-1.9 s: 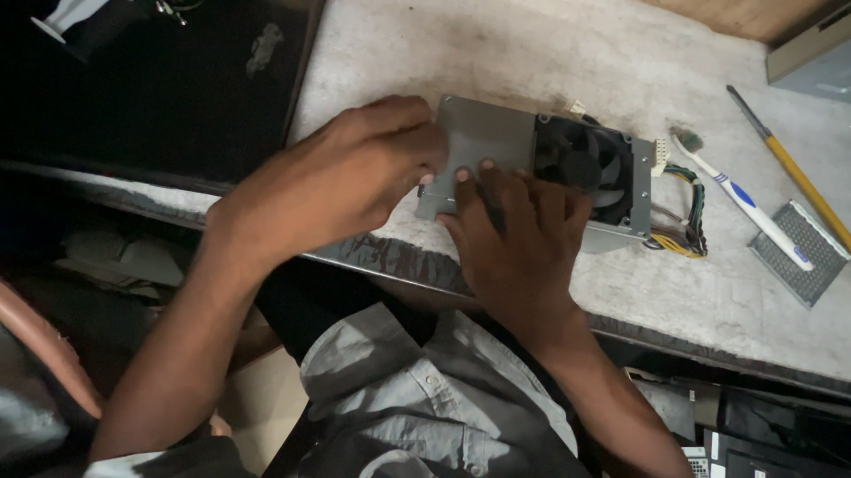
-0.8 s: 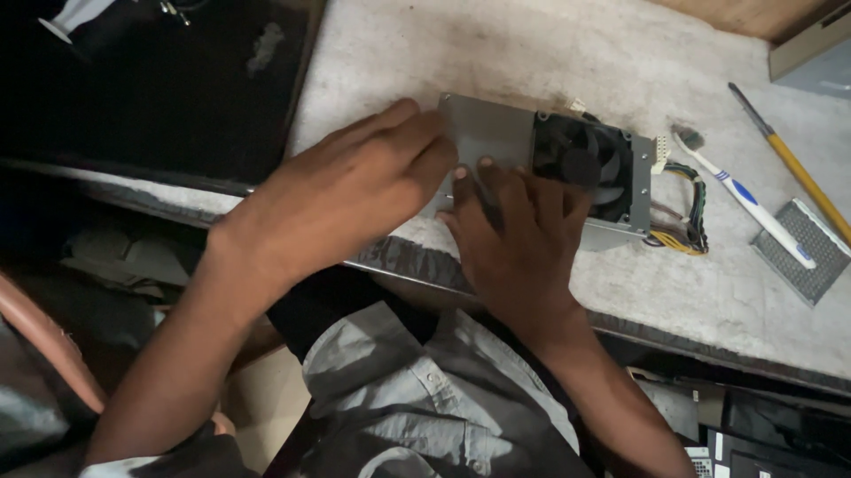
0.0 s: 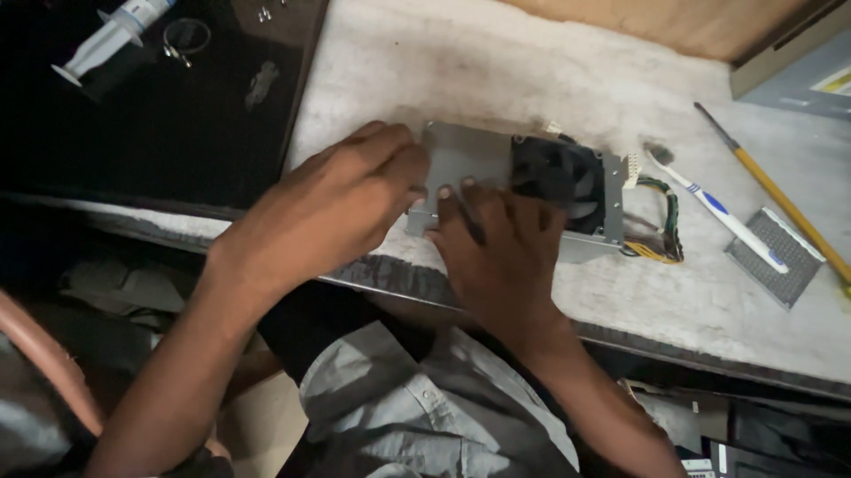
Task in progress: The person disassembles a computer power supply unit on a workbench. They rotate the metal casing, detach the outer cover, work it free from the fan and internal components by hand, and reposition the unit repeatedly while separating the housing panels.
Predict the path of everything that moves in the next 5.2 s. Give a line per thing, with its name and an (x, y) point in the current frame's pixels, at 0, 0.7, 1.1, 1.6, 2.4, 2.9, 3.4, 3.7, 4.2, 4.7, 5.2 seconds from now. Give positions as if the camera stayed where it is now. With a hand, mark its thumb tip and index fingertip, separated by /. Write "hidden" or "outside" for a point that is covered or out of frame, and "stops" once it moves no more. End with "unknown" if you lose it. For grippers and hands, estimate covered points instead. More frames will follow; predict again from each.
grey metal power supply unit with fan and cables: (519, 189) (516, 190) (517, 190) (517, 188) (518, 189) (526, 212) (506, 182) (522, 181) (527, 176) (528, 177) (483, 206)
left hand: (404, 201)/(418, 175) (378, 193)/(419, 169) (404, 206)/(414, 189) (407, 195)/(414, 184) (393, 195)/(418, 178) (404, 169)/(413, 146) (403, 181)/(412, 150) (470, 303)/(476, 288) (540, 234)/(545, 218) (595, 259)/(619, 192) (521, 309)/(563, 202)
right hand: (430, 237)/(442, 196) (428, 235)/(440, 196) (428, 236)/(440, 194) (401, 233)/(437, 199) (415, 221)/(446, 207) (444, 249)/(446, 246) (471, 249)/(463, 237) (582, 248)/(573, 239) (612, 266)/(594, 225) (637, 239)/(645, 233) (656, 273)/(651, 263)

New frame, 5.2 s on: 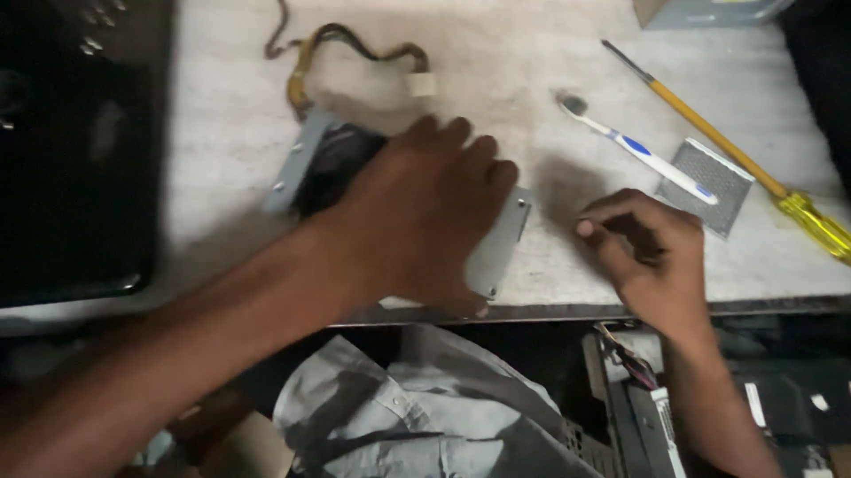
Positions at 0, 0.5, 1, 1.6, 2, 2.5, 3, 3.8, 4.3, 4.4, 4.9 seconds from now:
grey metal power supply unit with fan and cables: (399, 206) (391, 232) (390, 248) (389, 243) (388, 246) (402, 246) (409, 247) (405, 238) (398, 241) stops
left hand: (463, 304)/(481, 182) (471, 322)/(487, 212) (483, 315)/(492, 229) (478, 310)/(512, 218) (495, 272)/(517, 226) (510, 288)/(530, 248) (519, 288)/(532, 251) (510, 270)/(521, 200) (501, 264)/(556, 198) (495, 294)/(534, 208) (312, 234)/(318, 217)
right hand: (594, 230)/(586, 222) (561, 272)/(564, 265) (550, 299)/(557, 292) (539, 257)/(548, 257) (535, 267)/(547, 267) (551, 263)/(562, 267) (548, 270)/(562, 269) (564, 237)/(562, 214) (499, 226)/(499, 174) (495, 233)/(497, 179) (499, 243)/(497, 200)

